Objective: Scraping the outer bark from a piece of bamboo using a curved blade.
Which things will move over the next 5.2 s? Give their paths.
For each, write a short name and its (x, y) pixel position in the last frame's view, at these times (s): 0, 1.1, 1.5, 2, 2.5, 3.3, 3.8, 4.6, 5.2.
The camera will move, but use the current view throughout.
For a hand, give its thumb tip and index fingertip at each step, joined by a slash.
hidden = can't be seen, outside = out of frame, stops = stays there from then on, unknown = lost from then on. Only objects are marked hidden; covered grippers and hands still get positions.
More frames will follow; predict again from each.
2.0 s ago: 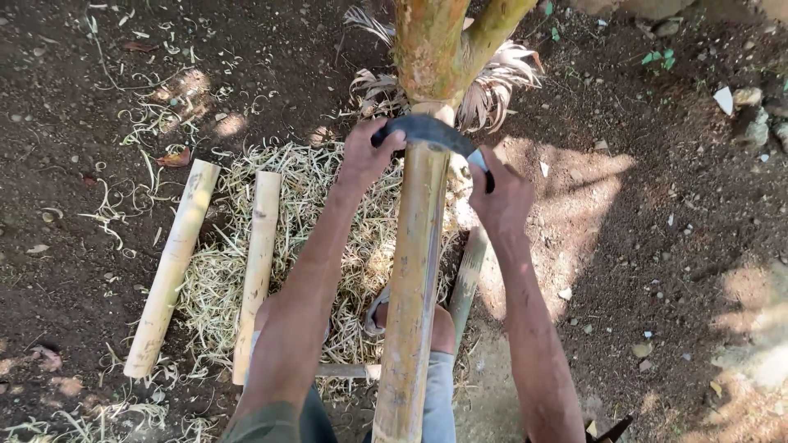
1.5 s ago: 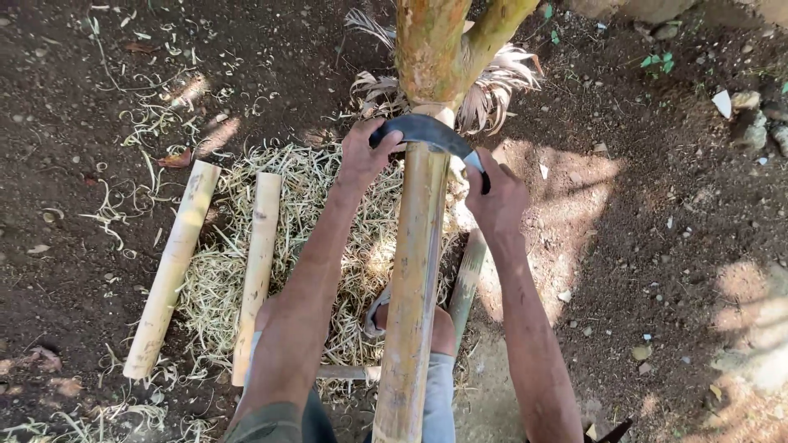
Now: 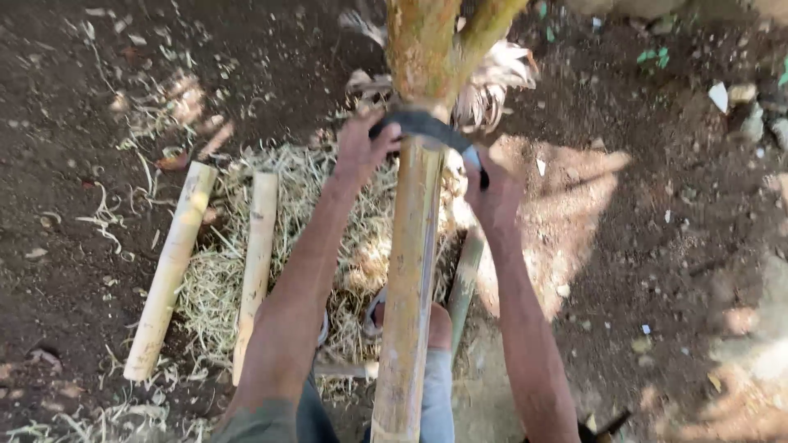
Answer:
curved sickle blade: (430, 127) (430, 131) (427, 168) (436, 128) (434, 144) (436, 149) (434, 145) (436, 136) (437, 147)
left hand: (400, 122)/(393, 112) (399, 135)/(386, 126) (393, 171)/(387, 170) (400, 131)/(391, 123) (399, 147)/(390, 141) (399, 151)/(389, 144) (398, 151)/(386, 142) (399, 137)/(388, 133) (402, 141)/(385, 131)
right hand: (471, 164)/(475, 152) (471, 165)/(473, 150) (468, 209)/(471, 195) (471, 163)/(473, 150) (471, 180)/(474, 164) (472, 183)/(472, 172) (467, 177)/(468, 166) (465, 173)/(465, 160) (464, 183)/(469, 168)

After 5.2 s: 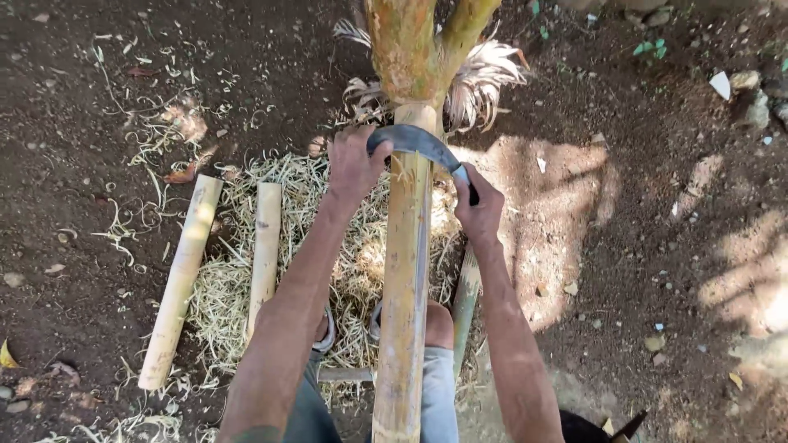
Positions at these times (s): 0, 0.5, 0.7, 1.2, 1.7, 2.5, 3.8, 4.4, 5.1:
curved sickle blade: (427, 143) (420, 183) (423, 162) (420, 206) (416, 162) (404, 249) (474, 300) (466, 293) (462, 147)
long thick bamboo pole: (405, 278) (405, 278) (405, 278) (405, 278) (405, 278) (405, 278) (402, 315) (403, 298) (404, 262)
left hand: (392, 139)/(375, 130) (380, 181)/(369, 168) (391, 163)/(375, 159) (376, 209)/(362, 187) (375, 167)/(365, 159) (355, 258)/(339, 237) (415, 410)/(402, 369) (411, 389)/(394, 342) (348, 192)/(344, 180)
right hand: (455, 177)/(460, 162) (453, 217)/(458, 203) (458, 195)/(458, 185) (451, 240)/(457, 224) (452, 194)/(457, 177) (436, 283)/(441, 262) (469, 334)/(454, 336) (461, 329)/(449, 322) (486, 212)/(484, 210)

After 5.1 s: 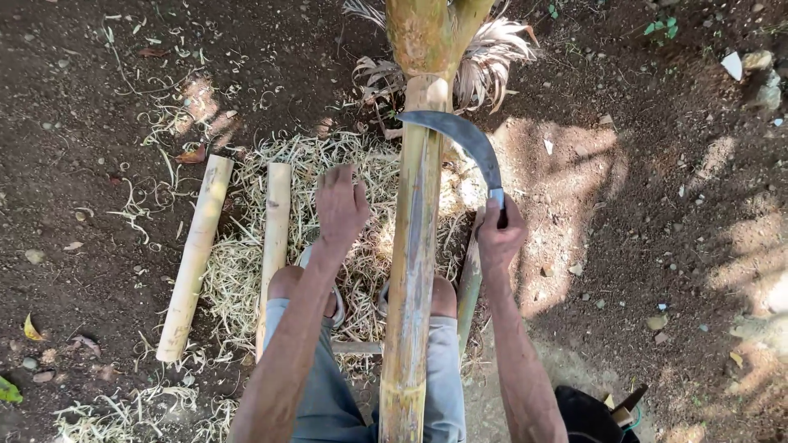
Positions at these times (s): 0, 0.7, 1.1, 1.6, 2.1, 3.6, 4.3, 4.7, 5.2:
curved sickle blade: (468, 135) (449, 99) (442, 87) (440, 84) (440, 92) (446, 139) (444, 127) (446, 155) (455, 125)
left hand: (357, 180)/(354, 168) (402, 93)/(403, 85) (405, 85)/(404, 82) (405, 85)/(403, 84) (403, 92)/(408, 92) (409, 136)/(404, 140) (399, 132)/(399, 135) (404, 155)/(400, 159) (408, 121)/(408, 126)
right hand: (492, 198)/(490, 198) (468, 132)/(489, 151) (446, 90)/(458, 81) (440, 91)/(454, 67) (442, 101)/(456, 80) (438, 149)/(457, 142) (439, 139)/(457, 127) (442, 161)/(464, 145) (451, 132)/(472, 131)

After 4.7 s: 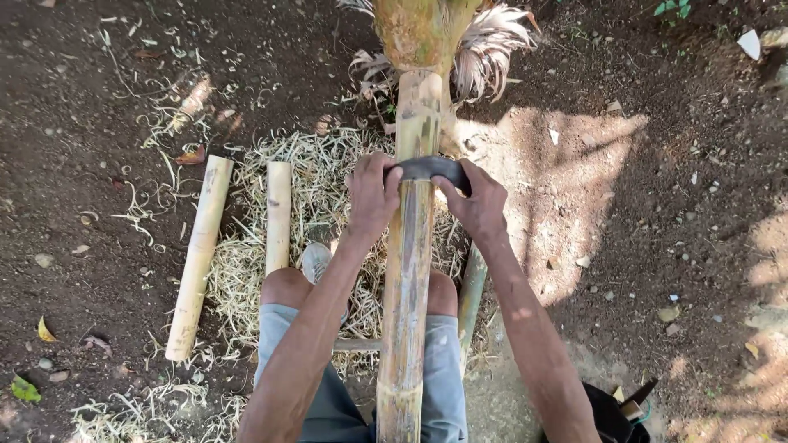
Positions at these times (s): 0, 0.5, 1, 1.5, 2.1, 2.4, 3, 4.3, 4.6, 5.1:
curved sickle blade: (441, 169) (449, 136) (451, 161) (454, 127) (455, 131) (451, 197) (455, 172) (453, 203) (446, 247) (453, 180)
left hand: (397, 169)/(393, 173) (400, 133)/(401, 138) (399, 161)/(400, 165) (408, 128)/(408, 129) (388, 135)/(391, 142) (385, 204)/(386, 210) (389, 174)/(391, 184) (394, 203)/(388, 210) (389, 248)/(384, 251) (393, 180)/(396, 186)
right hand: (436, 177)/(459, 159) (446, 145)/(468, 142) (449, 176)/(475, 185) (443, 140)/(473, 145) (449, 140)/(476, 149) (445, 205)/(471, 204) (449, 189)/(475, 184) (449, 212)/(472, 205) (444, 257)/(466, 258) (449, 195)/(477, 196)

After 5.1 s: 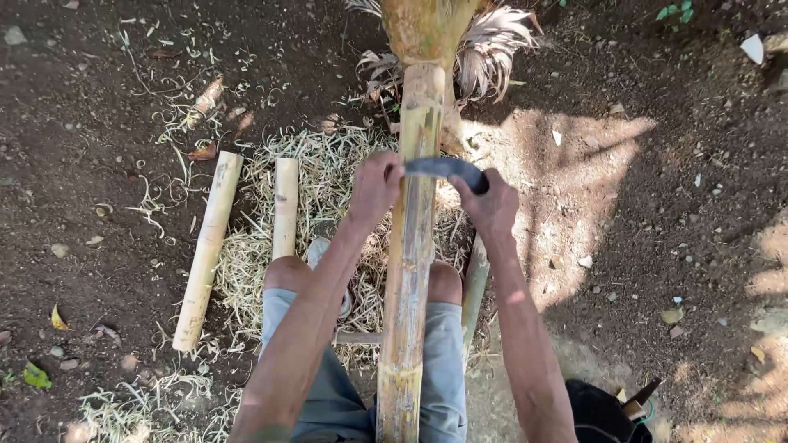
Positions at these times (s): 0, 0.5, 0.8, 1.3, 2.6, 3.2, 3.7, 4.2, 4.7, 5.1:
curved sickle blade: (454, 167) (453, 174) (448, 222) (449, 242) (443, 228) (446, 202) (442, 122) (439, 219) (436, 254) (450, 168)
left hand: (397, 167)/(399, 172) (396, 175)/(394, 183) (390, 222)/(386, 221) (387, 246)/(385, 254) (383, 229)/(380, 232) (384, 206)/(383, 212) (388, 128)/(391, 131) (380, 222)/(378, 229) (375, 263)/(372, 264) (394, 167)/(392, 174)
right hand: (450, 182)/(477, 184) (452, 184)/(474, 190) (445, 231)/(465, 220) (447, 255)/(470, 252) (441, 235)/(465, 233) (441, 214)/(470, 214) (439, 138)/(468, 144) (433, 232)/(460, 231) (429, 268)/(456, 262) (447, 182)/(473, 188)

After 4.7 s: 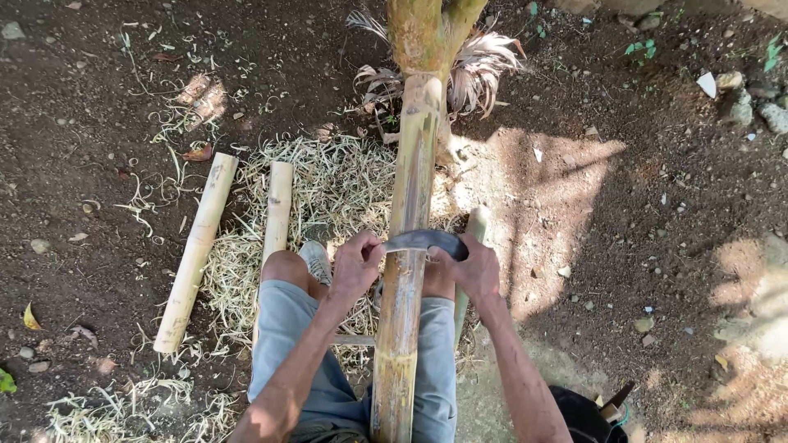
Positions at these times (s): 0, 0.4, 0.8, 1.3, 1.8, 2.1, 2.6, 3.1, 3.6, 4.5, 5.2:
curved sickle blade: (438, 239) (451, 161) (453, 161) (454, 243) (454, 134) (451, 139) (448, 214) (446, 177) (444, 124) (435, 246) (433, 279)
left hand: (380, 247)/(377, 248) (398, 159)/(396, 165) (407, 155)/(401, 163) (398, 245)/(393, 246) (402, 132)/(400, 139) (401, 142)/(398, 147) (392, 220)/(386, 227) (389, 186)/(389, 193) (393, 131)/(393, 136) (380, 256)/(373, 258) (379, 288)/(373, 289)
right hand: (431, 252)/(456, 248) (448, 173)/(472, 180) (453, 172)/(473, 179) (453, 253)/(474, 255) (451, 145)/(477, 155) (447, 149)/(475, 156) (446, 223)/(470, 217) (444, 190)/(467, 194) (440, 135)/(467, 142) (429, 259)/(455, 255) (426, 292)/(449, 291)

